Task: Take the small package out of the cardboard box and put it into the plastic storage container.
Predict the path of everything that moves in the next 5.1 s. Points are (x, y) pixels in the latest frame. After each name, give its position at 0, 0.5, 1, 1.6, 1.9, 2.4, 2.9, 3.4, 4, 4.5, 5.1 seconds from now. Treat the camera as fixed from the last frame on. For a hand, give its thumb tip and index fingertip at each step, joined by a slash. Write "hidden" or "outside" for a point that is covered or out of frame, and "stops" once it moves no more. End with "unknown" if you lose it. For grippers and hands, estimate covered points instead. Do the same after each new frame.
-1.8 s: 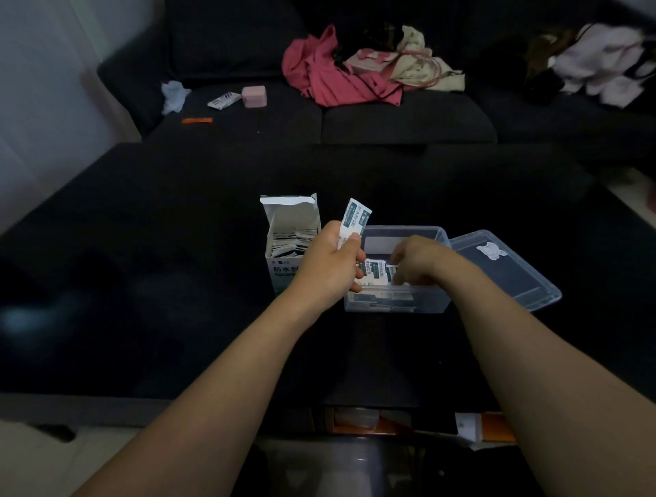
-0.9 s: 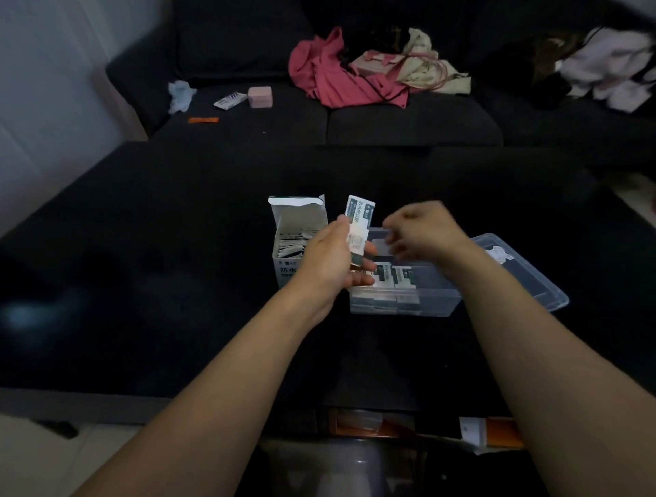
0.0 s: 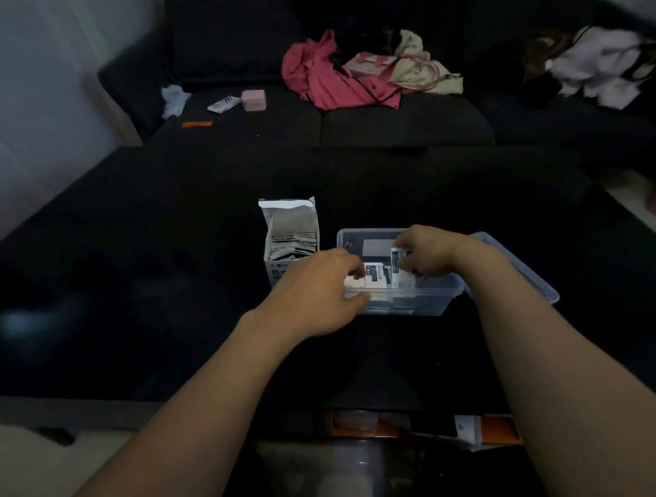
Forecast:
small stack of white-green bandage packets: (403, 271) (397, 280) stops
small stack of white-green bandage packets: hidden hidden hidden hidden hidden (296, 222) (294, 214) (297, 202) (337, 243) (336, 230) (358, 226)
left hand: (370, 291)/(365, 269) (373, 303)/(367, 284) (282, 210)/(274, 208) (283, 255)/(274, 236) (267, 233)/(265, 235) (285, 212)/(271, 192) (289, 211)/(289, 213) (276, 198)/(286, 197) (327, 232)/(357, 246) (359, 252)/(357, 241) (370, 241)/(355, 215)
right hand: (398, 262)/(396, 267) (399, 282)/(395, 268) (332, 220)/(329, 217) (296, 255)/(294, 250) (295, 234)/(293, 236) (312, 191)/(311, 197) (317, 191)/(311, 195) (348, 182)/(344, 181) (351, 204)/(349, 203) (321, 200)/(318, 191) (339, 196)/(341, 210)

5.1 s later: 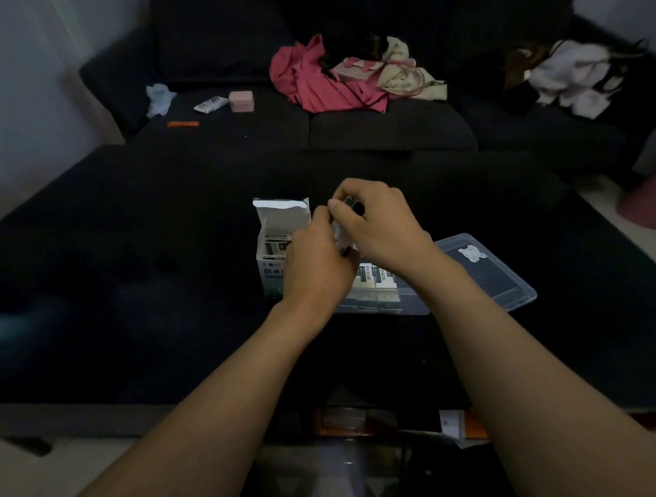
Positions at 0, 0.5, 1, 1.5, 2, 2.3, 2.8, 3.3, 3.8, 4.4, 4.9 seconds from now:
small stack of white-green bandage packets: (346, 225) (360, 228) (423, 263) (416, 282) (416, 297) (418, 298) (421, 297) (417, 283) stops
left hand: (358, 241)/(344, 216) (360, 248)/(354, 238) (380, 315)/(372, 254) (364, 307)/(358, 261) (364, 307)/(358, 269) (364, 307)/(359, 270) (369, 306)/(364, 267) (327, 224)/(326, 213) (273, 248)/(263, 241) (275, 251)/(264, 239) (292, 219)/(266, 189)
right hand: (328, 197)/(330, 210) (370, 216)/(355, 215) (422, 242)/(413, 243) (415, 259)/(405, 250) (413, 271)/(404, 257) (408, 273)/(404, 258) (408, 269)/(405, 259) (366, 206)/(356, 199) (296, 243)/(293, 231) (294, 234)/(290, 235) (313, 192)/(309, 193)

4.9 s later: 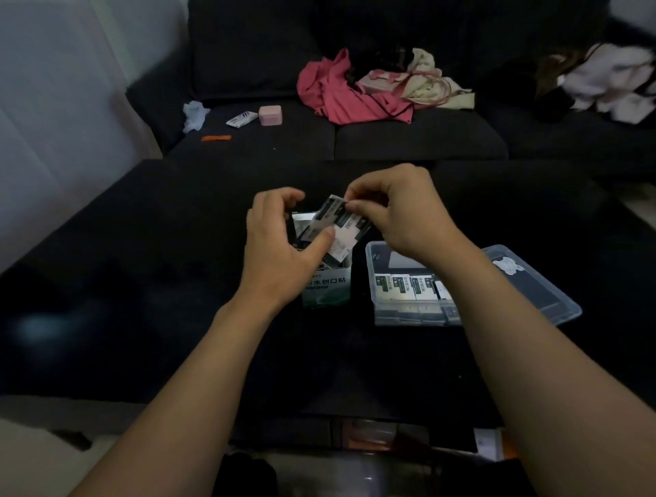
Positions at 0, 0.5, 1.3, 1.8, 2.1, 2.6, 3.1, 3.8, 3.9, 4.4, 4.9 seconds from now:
small stack of white-green bandage packets: (334, 231) (360, 236) (394, 267) (399, 243) (402, 244) (407, 248) (441, 282) (430, 292) (431, 292) hidden hidden
left hand: (329, 230)/(305, 201) (343, 223)/(361, 235) (402, 269)/(409, 266) (415, 242)/(406, 256) (415, 248)/(409, 263) (421, 256)/(408, 254) (408, 322)/(397, 279) (408, 315)/(399, 280) (411, 312)/(400, 278) (309, 249)/(287, 236) (309, 259)/(304, 259)
right hand: (349, 203)/(346, 205) (372, 207)/(369, 188) (374, 228)/(360, 224) (403, 231)/(381, 223) (400, 230)/(381, 212) (404, 226)/(396, 229) (432, 264)/(425, 269) (431, 280)/(419, 260) (432, 279)/(419, 260) (325, 248)/(320, 242) (329, 253)/(326, 245)

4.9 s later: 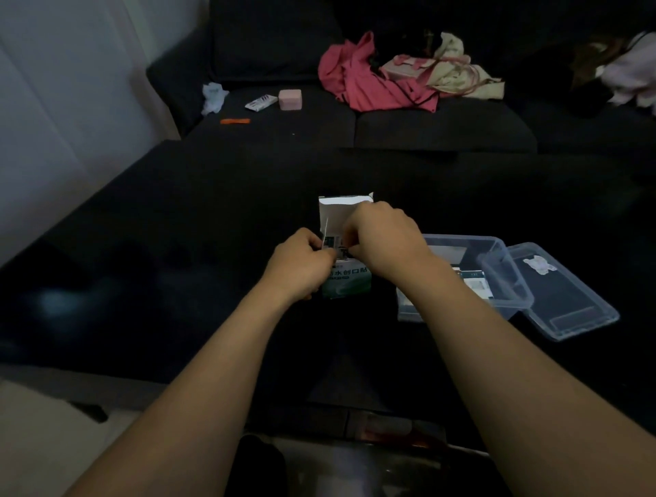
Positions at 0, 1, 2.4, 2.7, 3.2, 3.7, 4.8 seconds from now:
small stack of white-green bandage packets: hidden hidden (390, 221) (415, 237) (403, 231) (420, 239) (453, 249)
left hand: (334, 247)/(328, 247) (332, 253)/(329, 250) (374, 209)/(391, 216) (399, 229)/(422, 226) (426, 247)/(430, 242) (437, 234)/(434, 252) (449, 284)/(426, 244)
right hand: (355, 242)/(351, 233) (349, 244)/(349, 240) (408, 199)/(400, 182) (436, 200)/(431, 193) (394, 213)/(389, 204) (413, 204)/(408, 223) (464, 225)/(455, 231)

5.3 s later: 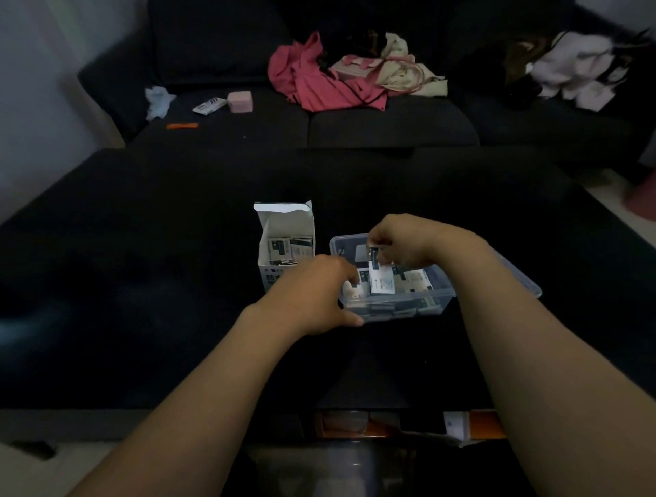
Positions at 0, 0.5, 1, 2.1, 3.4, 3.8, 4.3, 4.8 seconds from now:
small stack of white-green bandage packets: hidden hidden hidden hidden hidden hidden (279, 240) (309, 241)
left hand: (364, 323)/(359, 276) (367, 312)/(352, 299) (372, 316)/(379, 278) (376, 317)/(373, 296) (278, 253)/(275, 253) (275, 257)/(275, 256) (276, 252)/(265, 249) (299, 215)/(334, 242)
right hand: (378, 258)/(372, 260) (374, 269)/(365, 269) (373, 278)/(360, 260) (392, 290)/(372, 265) (290, 267)/(283, 258) (294, 257)/(295, 240) (299, 222)/(296, 220) (335, 223)/(327, 220)

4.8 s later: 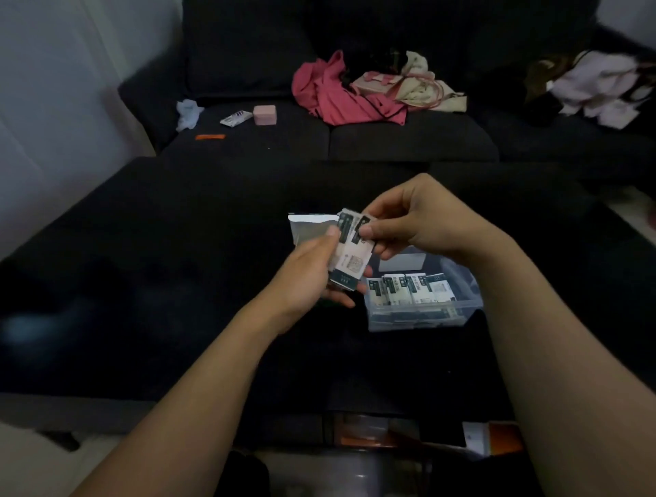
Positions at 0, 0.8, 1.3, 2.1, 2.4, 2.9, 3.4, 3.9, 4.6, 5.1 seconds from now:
small stack of white-green bandage packets: (351, 249) (406, 245) (379, 288) stops
small stack of white-green bandage packets: hidden hidden hidden hidden hidden hidden (310, 263) (307, 257) (330, 222) (350, 253)
left hand: (334, 225)/(365, 251) (371, 246)/(376, 259) (390, 314)/(379, 284) (391, 287)/(382, 263) (303, 249)/(283, 236) (299, 260)/(296, 260) (300, 262)/(300, 255) (298, 259)/(296, 257) (276, 216)/(283, 223) (339, 213)/(384, 249)
right hand: (367, 233)/(360, 230) (416, 220)/(406, 224) (375, 271)/(372, 272) (377, 262)/(370, 251) (317, 254)/(306, 244) (312, 262)/(311, 247) (321, 254)/(311, 251) (314, 252)/(309, 250) (349, 200)/(346, 204) (365, 229)/(361, 231)

